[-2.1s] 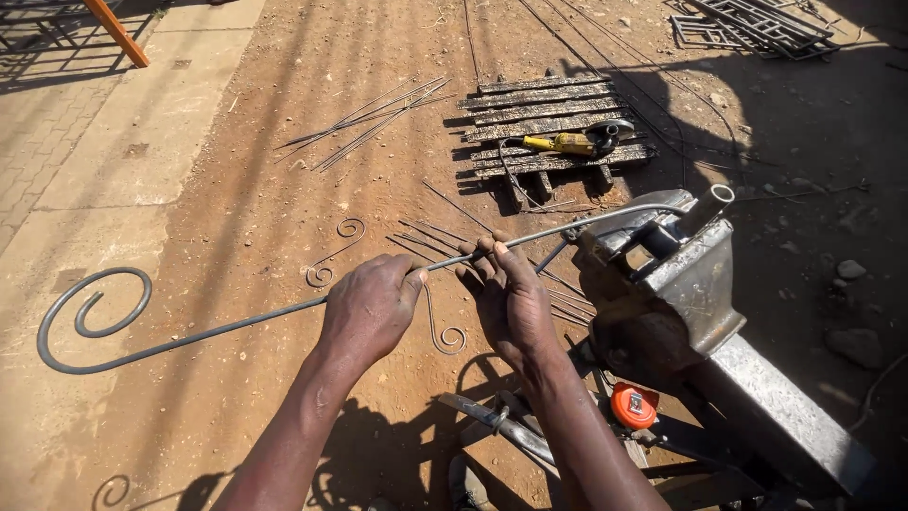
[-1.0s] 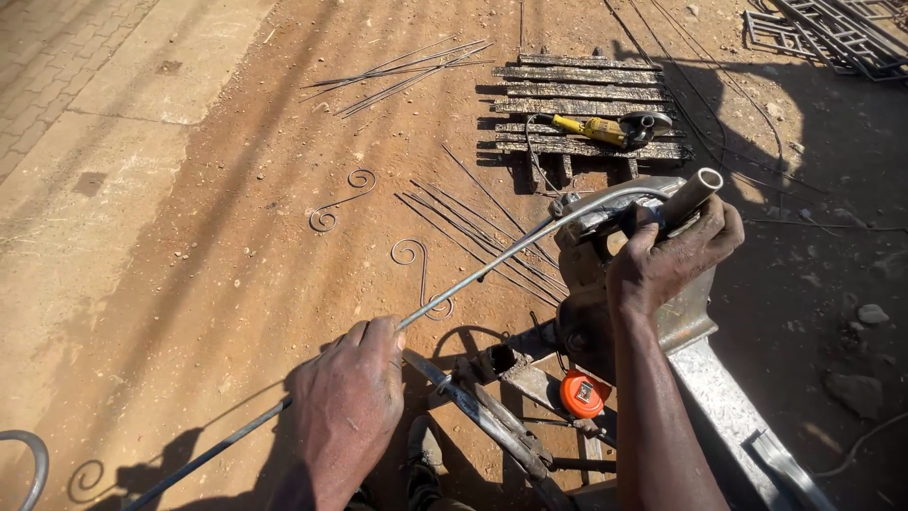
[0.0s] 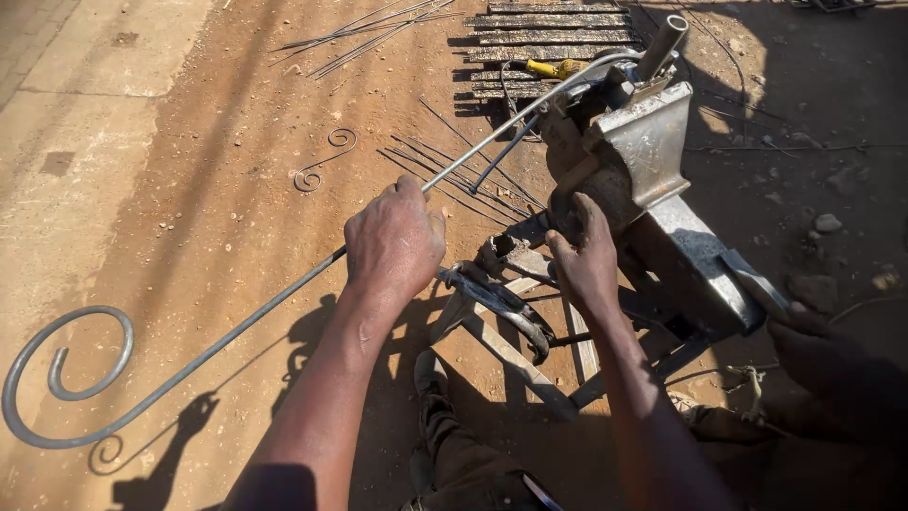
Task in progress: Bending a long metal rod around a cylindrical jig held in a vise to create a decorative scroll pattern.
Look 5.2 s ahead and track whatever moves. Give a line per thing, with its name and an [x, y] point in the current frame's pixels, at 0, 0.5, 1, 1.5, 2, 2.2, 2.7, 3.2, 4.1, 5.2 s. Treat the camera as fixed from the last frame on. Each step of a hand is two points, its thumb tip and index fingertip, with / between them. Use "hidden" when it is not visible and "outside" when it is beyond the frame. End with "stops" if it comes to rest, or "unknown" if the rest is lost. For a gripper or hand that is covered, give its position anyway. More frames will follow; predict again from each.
right hand: [549, 237]/[573, 199] [539, 464]/[534, 441] [558, 497]/[550, 472] [562, 491]/[554, 468] [565, 483]/[555, 459] [566, 482]/[557, 459] [574, 473]/[562, 452] [584, 458]/[572, 442] [631, 446]/[616, 428] unknown

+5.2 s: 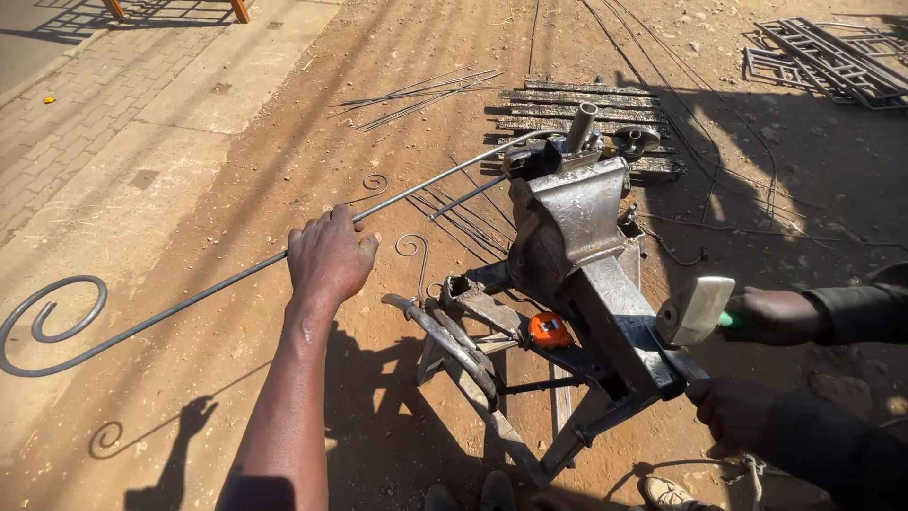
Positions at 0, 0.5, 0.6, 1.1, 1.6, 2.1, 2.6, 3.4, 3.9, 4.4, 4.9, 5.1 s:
long metal rod with scrolled end: [281, 257] [282, 257] [281, 257] [285, 276] [323, 330] [310, 327] [309, 323] [306, 315] [309, 319] [324, 326] stops
left hand: [375, 240]/[359, 233] [378, 236]/[354, 226] [377, 236]/[353, 229] [385, 249]/[358, 237] [421, 283]/[385, 270] [412, 285]/[381, 272] [415, 286]/[379, 271] [406, 279]/[375, 267] [409, 280]/[380, 265] [421, 287]/[389, 269] [426, 284]/[392, 267] [419, 283]/[385, 265]

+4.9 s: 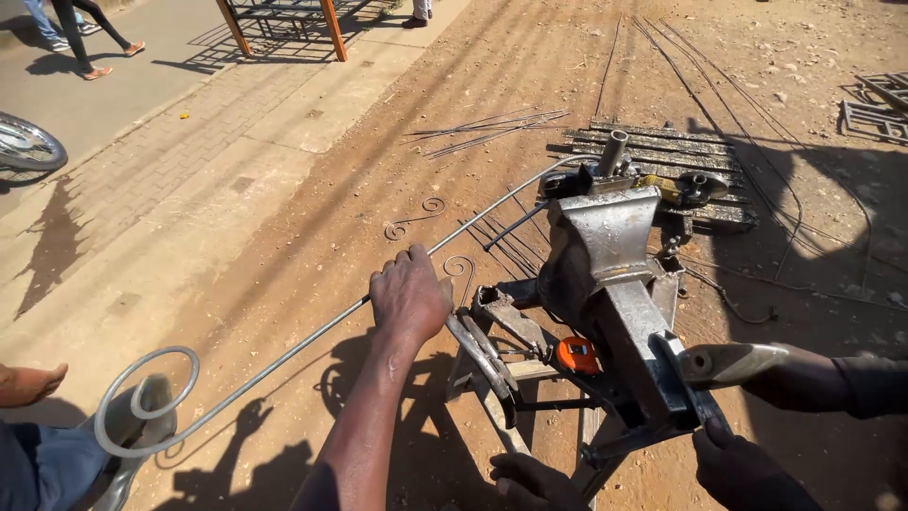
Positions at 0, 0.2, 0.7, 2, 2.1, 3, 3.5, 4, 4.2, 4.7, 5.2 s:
long metal rod with scrolled end: [357, 305] [354, 301] [351, 293] [355, 301] [359, 306] [418, 353] [415, 314] [391, 338] [395, 332] [420, 303] [425, 307]
left hand: [448, 278]/[421, 260] [442, 276]/[415, 258] [417, 264]/[397, 251] [86, 406]/[104, 394] [95, 425]/[101, 414] outside outside [437, 252]/[421, 235] [475, 243]/[455, 239] [474, 267]/[456, 266] [467, 266]/[471, 293]
right hand: [501, 479]/[491, 462] [451, 341]/[439, 324] [449, 218]/[426, 224] [432, 217]/[436, 239] [436, 219]/[440, 242] [459, 255]/[476, 266] [456, 240]/[468, 256] [462, 243]/[454, 254] [481, 229]/[453, 242] [471, 236]/[443, 250] [539, 249]/[527, 267]

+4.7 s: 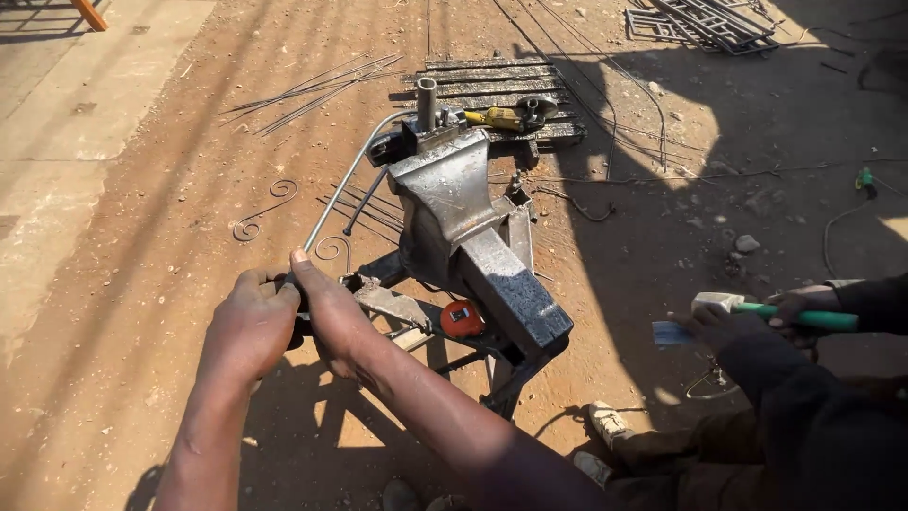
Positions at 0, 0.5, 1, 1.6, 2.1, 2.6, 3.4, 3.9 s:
long metal rod with scrolled end: [248, 341] [254, 345] [256, 350] [239, 375] [224, 404] [229, 396] [219, 413] [207, 421]
left hand: [296, 282]/[282, 281] [292, 280]/[312, 304] [292, 283]/[311, 305] [289, 283]/[310, 307] [284, 293]/[296, 323] [298, 286]/[295, 313] [305, 293]/[298, 314] [305, 287]/[290, 310]
right hand: [285, 245]/[265, 265] [368, 238]/[360, 262] [355, 264]/[353, 300] [407, 377]/[410, 408] [473, 486]/outside [476, 505]/outside [526, 502]/outside [547, 469]/[540, 428]

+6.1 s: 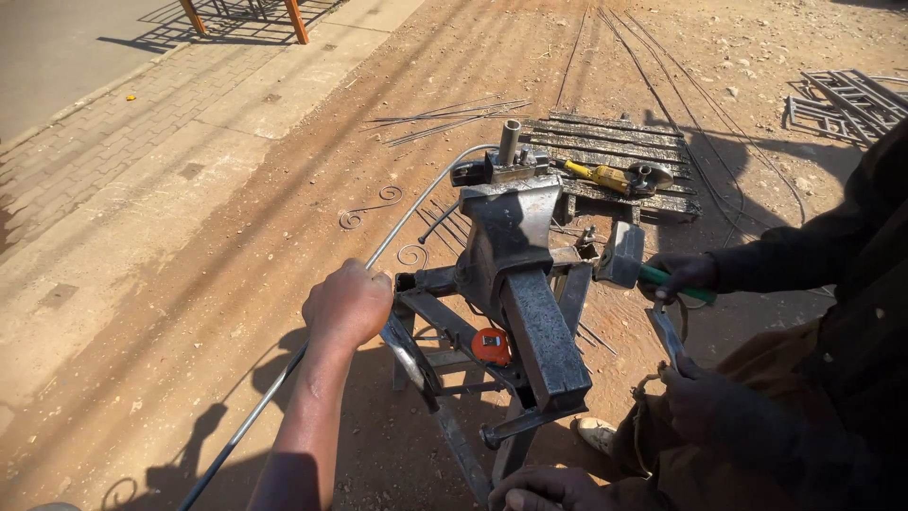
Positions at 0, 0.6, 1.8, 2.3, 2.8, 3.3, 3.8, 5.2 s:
long metal rod with scrolled end: [301, 355] [278, 329] [382, 387] [357, 381] [346, 358] [334, 351] [347, 365] [617, 405]
left hand: [380, 273]/[373, 294] [347, 271]/[350, 281] [425, 313]/[372, 280] [393, 304]/[391, 327] [387, 295]/[392, 312] [379, 296]/[384, 327] [385, 301]/[392, 322] [571, 327]/[550, 318]
right hand: [514, 491]/[495, 493] [501, 168]/[509, 147] [505, 170]/[494, 157] [494, 174]/[492, 155] [499, 176]/[490, 156] [501, 180]/[492, 166] [501, 174]/[491, 153] [506, 168]/[484, 160]

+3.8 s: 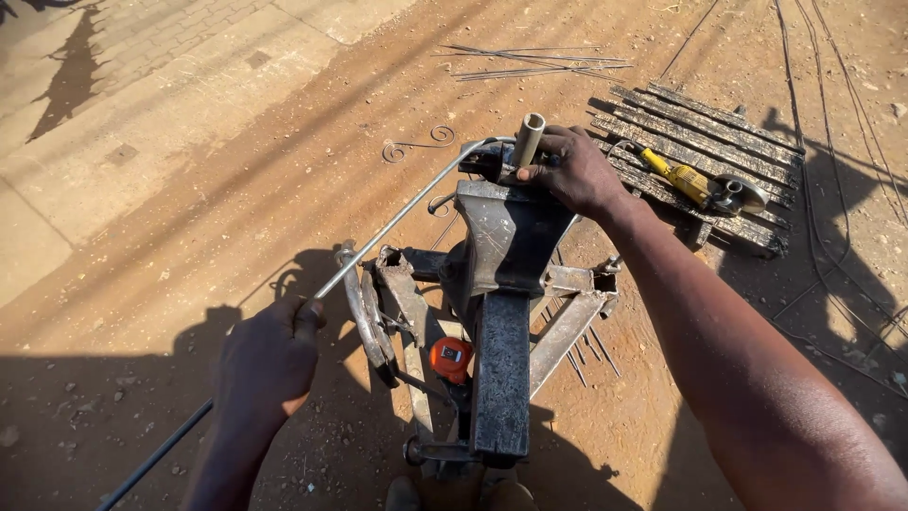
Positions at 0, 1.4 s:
long metal rod with scrolled end: [248, 366] [534, 504]
left hand: [313, 305]/[324, 325] [519, 395]/[506, 370]

